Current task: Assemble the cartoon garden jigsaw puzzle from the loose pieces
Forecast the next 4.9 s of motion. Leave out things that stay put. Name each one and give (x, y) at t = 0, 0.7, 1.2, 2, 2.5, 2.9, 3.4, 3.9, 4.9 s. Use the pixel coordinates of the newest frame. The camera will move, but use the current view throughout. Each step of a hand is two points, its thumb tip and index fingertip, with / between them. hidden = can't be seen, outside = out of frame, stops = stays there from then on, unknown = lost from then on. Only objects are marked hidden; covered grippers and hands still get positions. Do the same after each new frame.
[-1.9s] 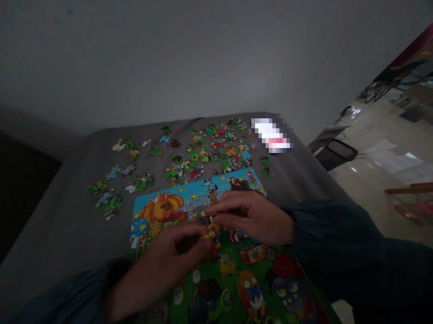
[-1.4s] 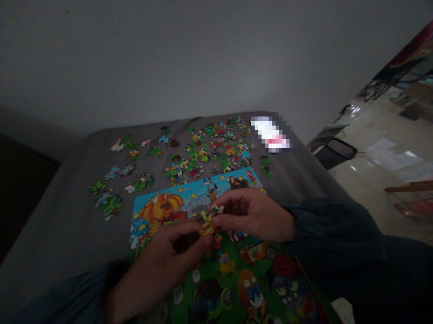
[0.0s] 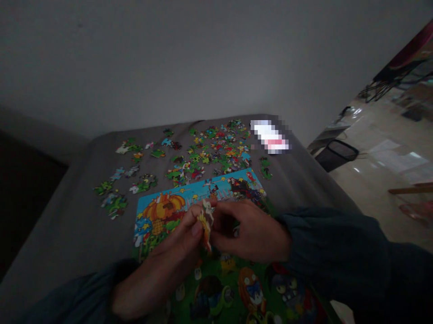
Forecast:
orange sunflower-face puzzle piece: (206, 234) (217, 207) (207, 222) (205, 228) (202, 225) (182, 322) outside outside hidden
yellow-petal puzzle piece: (207, 213) (196, 211) (218, 238) (209, 220) (206, 218) (185, 301) hidden hidden hidden
left hand: (204, 222)/(217, 209) (198, 206)/(195, 224) (218, 238)/(214, 251) (210, 234)/(206, 245) (214, 240)/(212, 240) (125, 179)/(159, 188) (149, 199)/(172, 198) (160, 206)/(178, 204) (164, 208)/(181, 207)
right hand: (208, 239)/(218, 235) (217, 211)/(223, 208) (210, 222)/(205, 220) (212, 229)/(202, 215) (210, 223)/(200, 215) (191, 308)/(172, 299) outside outside outside

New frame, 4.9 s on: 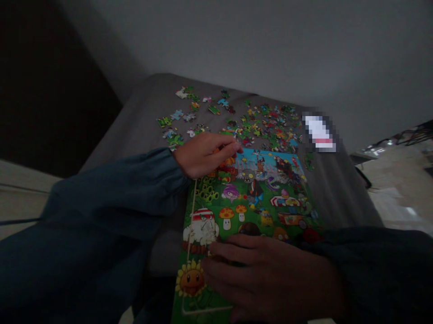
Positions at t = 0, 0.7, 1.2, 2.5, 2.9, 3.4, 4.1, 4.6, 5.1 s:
left hand: (239, 146)/(240, 155) (239, 147)/(238, 155) (222, 139)/(228, 142) (194, 126)/(192, 127) (192, 129)/(190, 129) (193, 132)/(193, 129) (196, 133)/(196, 129) (192, 134)/(195, 130) (191, 133)/(193, 129)
right hand: outside/(211, 284) outside/(211, 282) (295, 130)/(287, 109) (277, 148)/(269, 141) (278, 147)/(269, 141) (268, 142)/(262, 130) (270, 145)/(266, 131) (294, 135)/(285, 125) (278, 139)/(272, 130)

